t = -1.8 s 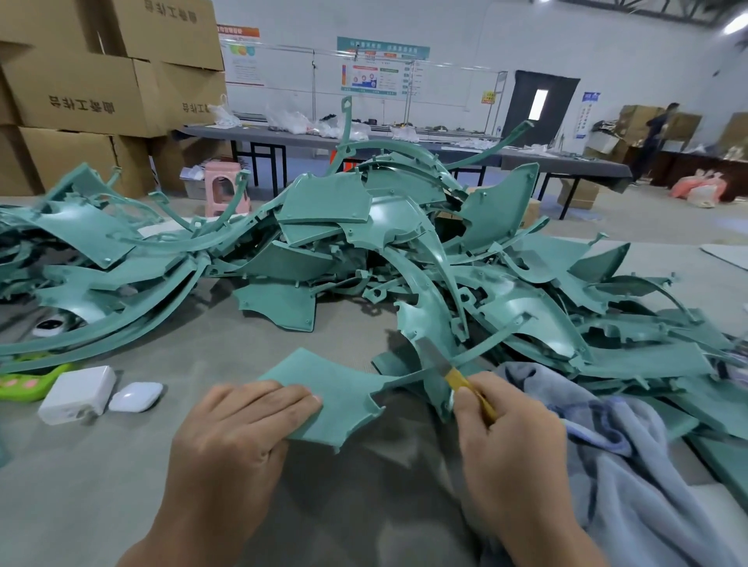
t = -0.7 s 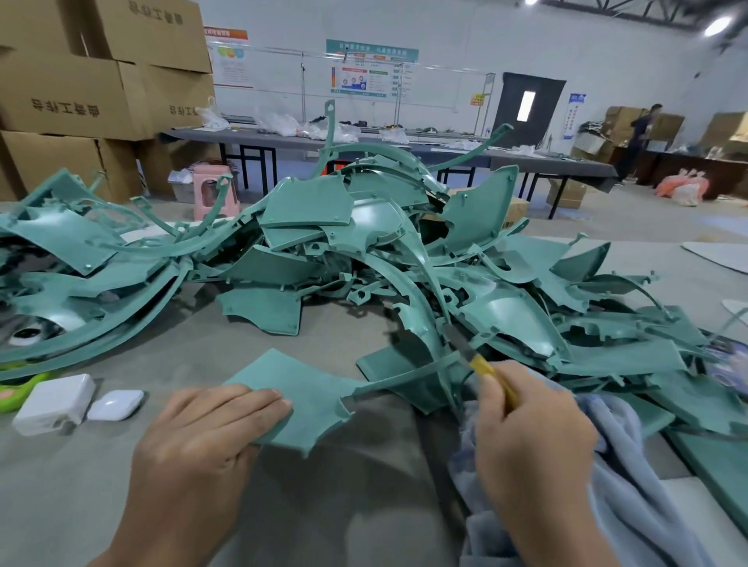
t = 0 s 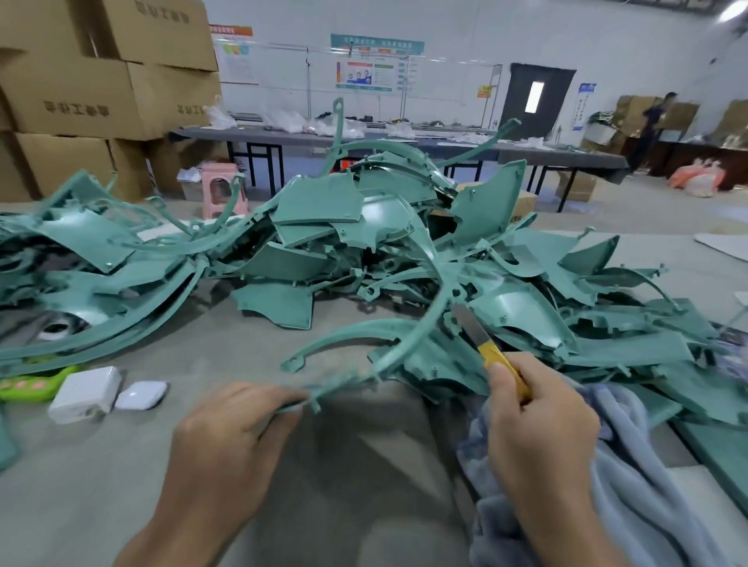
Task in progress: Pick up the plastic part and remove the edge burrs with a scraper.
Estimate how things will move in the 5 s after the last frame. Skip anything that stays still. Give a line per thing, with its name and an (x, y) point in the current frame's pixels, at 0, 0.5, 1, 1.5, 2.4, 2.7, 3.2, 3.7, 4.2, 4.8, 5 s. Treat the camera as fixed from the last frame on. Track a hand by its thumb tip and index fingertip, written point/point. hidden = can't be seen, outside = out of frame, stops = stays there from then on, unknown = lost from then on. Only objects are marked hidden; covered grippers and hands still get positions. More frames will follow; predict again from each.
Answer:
green plastic part with curved arm: (327, 388) (328, 432) (294, 446) (277, 452) (265, 443) (273, 432) (279, 435) (275, 429) (315, 416) (296, 384) (297, 391)
yellow-handled scraper: (490, 352) (419, 375) (419, 380) (459, 368) (359, 442) (429, 374) (375, 429) (364, 424) (389, 389) (403, 393) (355, 461)
left hand: (292, 410)/(308, 402) (285, 375)/(291, 412) (275, 374)/(287, 403) (263, 369)/(280, 402) (254, 369)/(269, 399) (249, 364)/(261, 383) (258, 368)/(269, 393) (253, 365)/(261, 386) (279, 378)/(296, 384) (266, 379)/(277, 373) (268, 385)/(283, 375)
right hand: (504, 365)/(501, 394) (419, 399)/(395, 400) (421, 386)/(420, 410) (459, 381)/(460, 409) (358, 460)/(359, 485) (424, 390)/(415, 404) (371, 443)/(379, 460) (362, 442)/(374, 457) (385, 409)/(366, 416) (399, 416)/(382, 426) (357, 467)/(353, 488)

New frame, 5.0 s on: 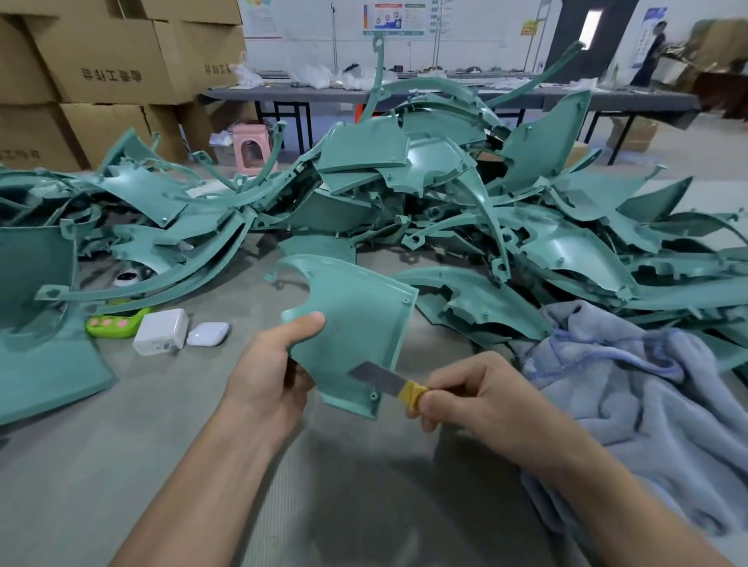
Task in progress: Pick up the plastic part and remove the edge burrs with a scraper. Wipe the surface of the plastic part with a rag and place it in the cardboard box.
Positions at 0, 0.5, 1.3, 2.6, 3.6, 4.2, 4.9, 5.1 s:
green plastic part with curved arm: (354, 327) (351, 340) (347, 337) (370, 344) (347, 376) (345, 368) (379, 413) (382, 425)
yellow-handled scraper: (410, 393) (450, 338) (466, 335) (434, 420) hidden hidden hidden hidden
blue-grey rag: (625, 392) (625, 392) (625, 392) (625, 392) (550, 386) (576, 401) (559, 365) (562, 366)
left hand: (328, 322)/(340, 313) (323, 330)/(343, 319) (320, 329)/(334, 317) (331, 322)/(353, 303) (335, 308)/(377, 299) (318, 315)/(373, 321) (346, 340)/(371, 326) (356, 347)/(377, 344)
right hand: (415, 395)/(412, 413) (451, 347)/(459, 373) (468, 341)/(464, 361) (503, 378)/(509, 357) (363, 287)/(352, 259) (392, 351)/(395, 314) (361, 285)/(354, 294) (364, 322)/(358, 325)

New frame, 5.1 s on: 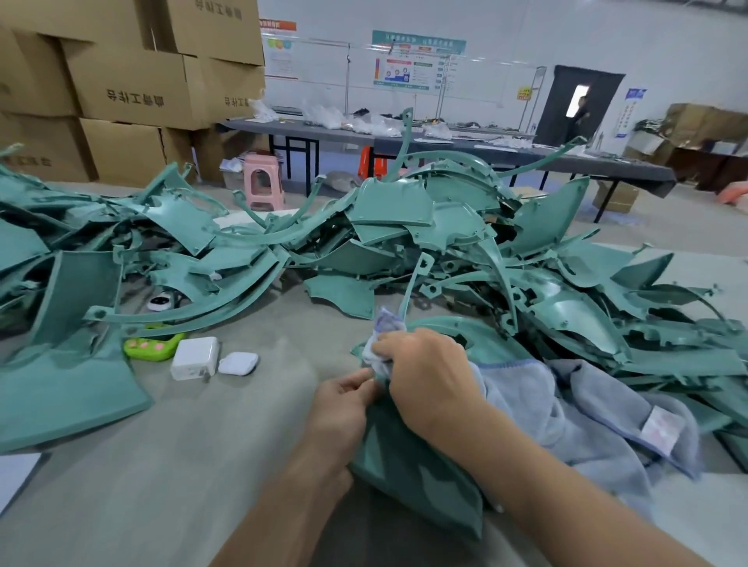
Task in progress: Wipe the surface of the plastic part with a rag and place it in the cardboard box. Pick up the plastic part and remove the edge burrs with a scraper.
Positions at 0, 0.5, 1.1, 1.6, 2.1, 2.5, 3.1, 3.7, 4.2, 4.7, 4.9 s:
green plastic part with curved arm: (411, 462) (377, 404) (414, 390) (530, 477) outside hidden hidden hidden hidden hidden hidden
green plastic part with curved arm: (485, 344) (485, 344) (485, 344) (485, 344) (485, 344) (485, 344) (485, 344) (485, 344) (485, 344) (504, 343) (500, 347)
blue-grey rag: (573, 419) (593, 434) (607, 454) stops
left hand: (383, 386)/(403, 385) (333, 392)/(353, 360) (331, 351)/(352, 333) (483, 389)/(488, 417) outside unknown
right hand: (393, 364)/(387, 366) (461, 438)/(447, 426) (423, 415)/(402, 379) (543, 505)/(512, 468) outside unknown

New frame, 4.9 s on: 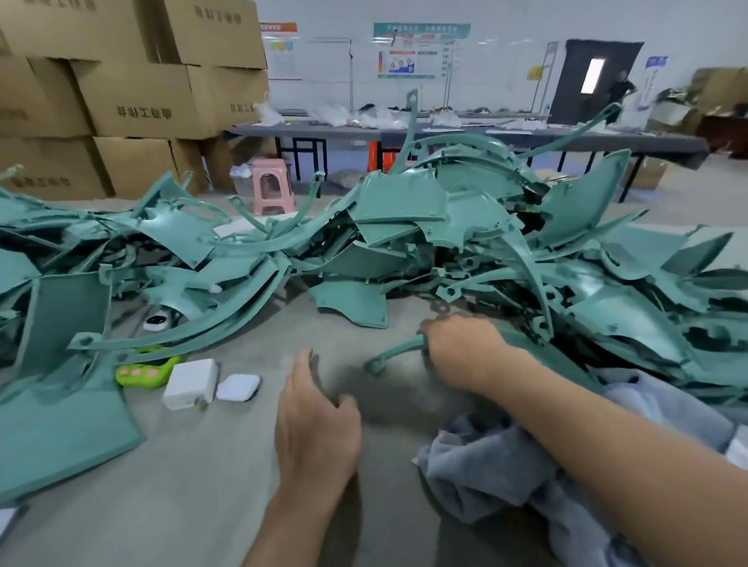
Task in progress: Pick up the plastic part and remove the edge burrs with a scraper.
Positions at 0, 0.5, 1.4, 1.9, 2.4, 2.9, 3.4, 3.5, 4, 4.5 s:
green plastic part with curved arm: (532, 351) (452, 322) (312, 327) (333, 361) (322, 376) (323, 413) (299, 428) (293, 422) (311, 418) (314, 420)
yellow-handled scraper: hidden hidden (475, 489) (462, 483) (476, 422) (454, 405) (476, 392) (452, 402) (443, 441) (440, 433)
blue-grey rag: (549, 474) (549, 474) (650, 454) (645, 424) stops
left hand: (339, 394)/(303, 346) (432, 411)/(401, 344) (326, 353)/(326, 332) (325, 411)/(322, 376) (302, 430)/(308, 406) (304, 421)/(333, 406) (273, 428)/(301, 420) (270, 425)/(284, 408) (296, 418)/(312, 411) (296, 422)/(319, 409)
right hand: (435, 344)/(433, 341) (513, 205)/(506, 196) (500, 413)/(478, 395) (445, 477)/(480, 485) (474, 430)/(495, 449) (462, 404)/(480, 441) (480, 388)/(500, 425) (460, 401)/(483, 433) (450, 435)/(480, 471) (452, 426)/(466, 456)

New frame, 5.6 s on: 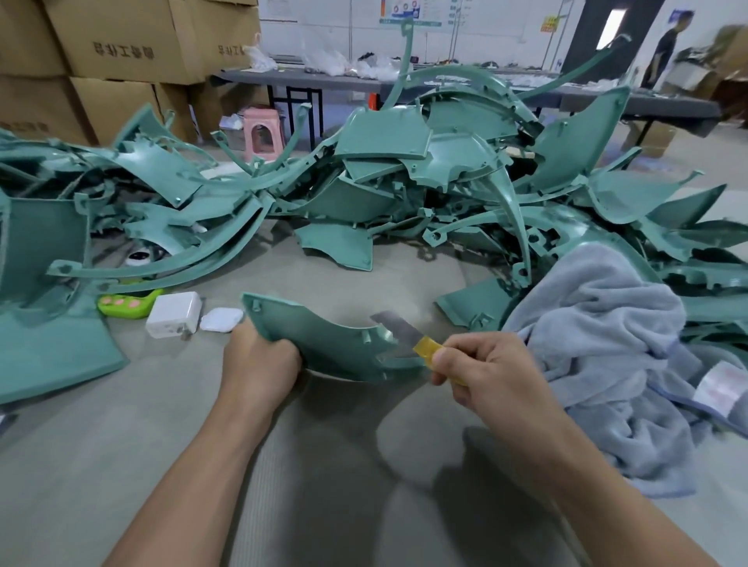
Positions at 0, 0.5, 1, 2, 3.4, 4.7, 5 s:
green plastic part with curved arm: (321, 343) (333, 337) (339, 316) (359, 317) (350, 305) (397, 311) (405, 313)
yellow-handled scraper: (425, 347) (437, 327) (432, 321) (430, 322) (458, 305) (510, 287) (438, 287)
left hand: (287, 360)/(297, 339) (283, 353)/(280, 351) (297, 339)/(324, 306) (323, 338)/(347, 313) (330, 335)/(329, 291) (356, 325)/(342, 358) (389, 332)/(371, 360)
right hand: (432, 355)/(438, 385) (442, 333)/(444, 364) (435, 334)/(422, 354) (431, 328)/(427, 358) (455, 314)/(444, 342) (508, 300)/(487, 315) (437, 297)/(417, 323)

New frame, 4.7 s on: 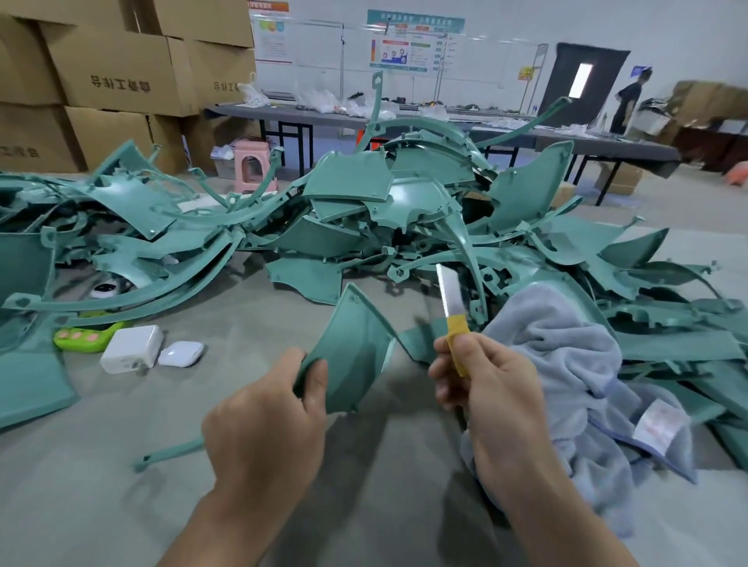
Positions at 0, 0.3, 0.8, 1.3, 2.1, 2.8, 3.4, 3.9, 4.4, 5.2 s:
green plastic part with curved arm: (351, 348) (357, 351) (355, 351) (369, 356) (340, 347) (287, 336) (233, 303) (321, 368) (323, 367) (302, 356)
yellow-handled scraper: (457, 326) (390, 325) (396, 338) (430, 335) (390, 360) (393, 361) (447, 336) (368, 377) (429, 351) (426, 351)
left hand: (309, 362)/(293, 396) (339, 370)/(322, 397) (331, 366)/(314, 395) (326, 356)/(322, 359) (395, 403)/(329, 306) (289, 359)/(273, 321) (219, 336)/(228, 338) (287, 393)/(328, 352) (300, 384)/(327, 355) (280, 379)/(304, 351)
right hand: (456, 338)/(435, 354) (388, 335)/(369, 360) (394, 348)/(378, 381) (419, 352)/(410, 373) (381, 374)/(366, 395) (387, 376)/(369, 395) (440, 350)/(419, 361) (377, 385)/(389, 418) (436, 354)/(435, 392) (435, 357)/(430, 384)

